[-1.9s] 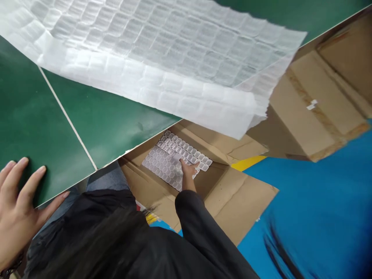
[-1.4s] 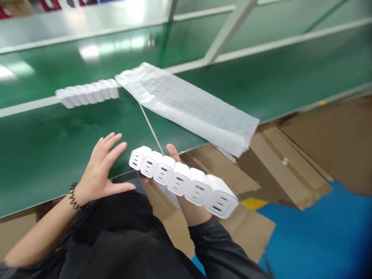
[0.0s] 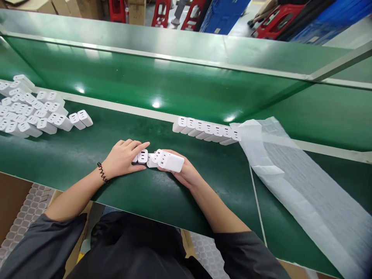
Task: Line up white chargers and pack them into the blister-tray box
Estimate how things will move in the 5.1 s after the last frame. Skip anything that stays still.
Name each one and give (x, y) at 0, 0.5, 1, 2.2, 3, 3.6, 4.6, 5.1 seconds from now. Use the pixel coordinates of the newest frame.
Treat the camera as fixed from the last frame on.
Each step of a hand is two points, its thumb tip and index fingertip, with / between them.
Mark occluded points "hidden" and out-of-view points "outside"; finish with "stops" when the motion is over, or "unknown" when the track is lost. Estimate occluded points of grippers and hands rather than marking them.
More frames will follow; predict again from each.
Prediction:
white charger shell: hidden (121, 150) (118, 150) (118, 150) (119, 152) (132, 150) (135, 159) (135, 154)
white charger shell: (135, 158) hidden hidden hidden (127, 155) (143, 153) stops
white charger shell: (143, 157) hidden hidden hidden (137, 156) (153, 154) stops
white charger shell: (152, 160) (150, 160) (149, 160) (147, 158) (147, 158) (163, 155) stops
white charger shell: (159, 158) (162, 158) (159, 165) (154, 157) (156, 159) (173, 156) stops
white charger shell: (171, 162) (176, 159) (174, 155) (174, 159) (167, 162) (183, 158) stops
left hand: (145, 165)/(147, 144) (159, 170)/(163, 147) (156, 174)/(163, 150) (157, 167)/(155, 151) (123, 163)/(132, 147) (134, 158)/(145, 139) (131, 162)/(145, 143) (139, 167)/(150, 139)
right hand: (165, 160)/(160, 151) (171, 161)/(163, 151) (171, 160)/(167, 144) (176, 163)/(171, 152) (160, 168)/(160, 151) (169, 163)/(168, 147) stops

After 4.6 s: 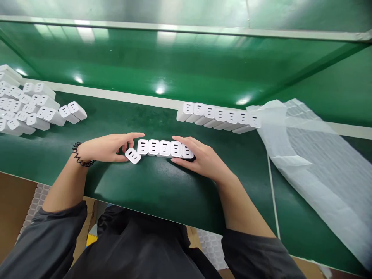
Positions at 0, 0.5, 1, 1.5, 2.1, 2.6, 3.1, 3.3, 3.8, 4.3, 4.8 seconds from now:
left hand: (129, 158)/(143, 136) (137, 164)/(149, 131) (147, 158)/(157, 142) (147, 161)/(158, 140) (145, 162)/(155, 138) (133, 159)/(147, 135) (134, 159)/(147, 138) (136, 160)/(148, 139) (143, 159)/(152, 143) (143, 158)/(151, 144) (146, 157)/(151, 143)
right hand: (173, 158)/(172, 138) (173, 159)/(172, 140) (171, 162)/(172, 149) (174, 164)/(174, 147) (174, 164)/(173, 143) (173, 161)/(171, 147) stops

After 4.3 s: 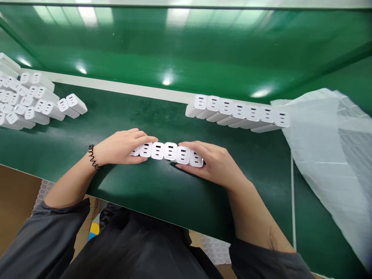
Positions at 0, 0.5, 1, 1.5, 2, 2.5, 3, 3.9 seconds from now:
white charger shell: (196, 159) (197, 159) (198, 158) (198, 159) (197, 158) (199, 158) (199, 158) (204, 162)
left hand: (146, 157)/(155, 142) (149, 156)/(155, 140) (152, 155)/(157, 138) (152, 155)/(158, 137) (152, 153)/(160, 133) (152, 154)/(160, 134) (153, 154)/(160, 135) (153, 159)/(160, 132)
right hand: (178, 161)/(180, 147) (178, 162)/(180, 147) (178, 162)/(180, 147) (178, 162)/(179, 146) (177, 161)/(178, 142) (176, 161)/(178, 143) (176, 160)/(178, 142) (180, 164)/(185, 140)

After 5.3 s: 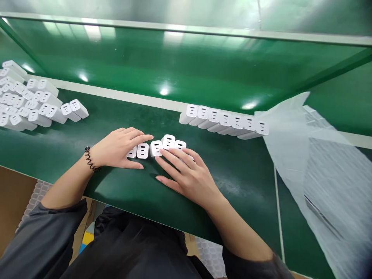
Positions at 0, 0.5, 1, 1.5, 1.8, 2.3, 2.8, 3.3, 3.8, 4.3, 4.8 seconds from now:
white charger shell: hidden hidden hidden (134, 157) (134, 157) (134, 157) (134, 157) (134, 153) (145, 162) (150, 164) (150, 164)
white charger shell: (132, 152) (135, 157) (150, 158) (144, 139) (143, 131) (150, 133) (152, 137) (145, 134) stops
white charger shell: (143, 151) (149, 155) (162, 137) (162, 137) (162, 137) (162, 137) (163, 136) (155, 127) stops
white charger shell: (156, 148) (161, 137) (176, 132) (176, 132) (176, 132) (176, 132) (174, 130) (167, 123) stops
white charger shell: (169, 142) (173, 133) (178, 148) (177, 150) (180, 149) (183, 143) (184, 135) (176, 134) stops
white charger shell: (180, 146) (183, 152) (186, 159) (190, 167) (190, 167) (190, 167) (190, 167) (190, 162) (166, 169) stops
left hand: (144, 166)/(152, 138) (146, 163)/(151, 148) (153, 163)/(156, 150) (144, 146)/(148, 131) (145, 139)/(145, 122) (148, 142)/(150, 125) (153, 167)/(163, 147) (142, 167)/(151, 134) (146, 170)/(148, 154) (151, 173)/(154, 155) (152, 172)/(156, 156)
right hand: (159, 174)/(157, 159) (162, 166)/(159, 149) (160, 175)/(150, 166) (181, 158)/(175, 151) (179, 155)/(177, 152) (180, 151)/(182, 141) (176, 152)/(177, 136) (174, 164)/(182, 135) (164, 173)/(160, 150) (161, 174)/(158, 152) (160, 174)/(159, 151)

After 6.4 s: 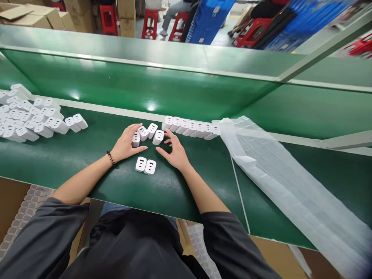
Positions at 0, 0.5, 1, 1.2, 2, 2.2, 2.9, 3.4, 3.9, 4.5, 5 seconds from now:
white charger shell: (141, 164) (141, 164) (141, 164) (141, 164) (141, 164) (141, 164) (129, 160) (120, 167) hidden hidden hidden
white charger shell: (158, 137) (154, 136) (150, 137) (148, 138) (80, 120) (76, 118) (78, 123) stops
white charger shell: (151, 167) (151, 167) (151, 167) (151, 167) (151, 167) (151, 167) (129, 172) (121, 180) hidden hidden hidden
left hand: (145, 147)/(142, 125) (145, 142)/(145, 121) (149, 145)/(145, 130) (148, 147)/(146, 131) (86, 123)/(76, 115) (89, 125)/(75, 111) (125, 155)/(133, 150) (110, 165)/(119, 157) (107, 187)/(109, 184) (41, 208)/(37, 208) (51, 190)/(45, 189)
right hand: (158, 148)/(165, 128) (149, 143)/(151, 127) (149, 147)/(149, 128) (151, 147)/(148, 127) (152, 146)/(146, 132) (152, 146)/(146, 132) (150, 146)/(144, 139) (127, 174)/(123, 175) (107, 189)/(105, 186) (103, 173)/(100, 166) (103, 171)/(100, 166)

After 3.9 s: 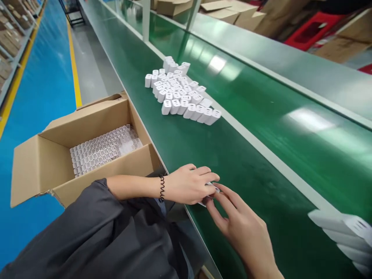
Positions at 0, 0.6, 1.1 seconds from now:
left hand: (207, 192)/(206, 190) (123, 140)/(121, 138) (131, 135)/(129, 131)
right hand: (210, 196)/(210, 191) (196, 172)/(197, 164) (198, 170)/(198, 163)

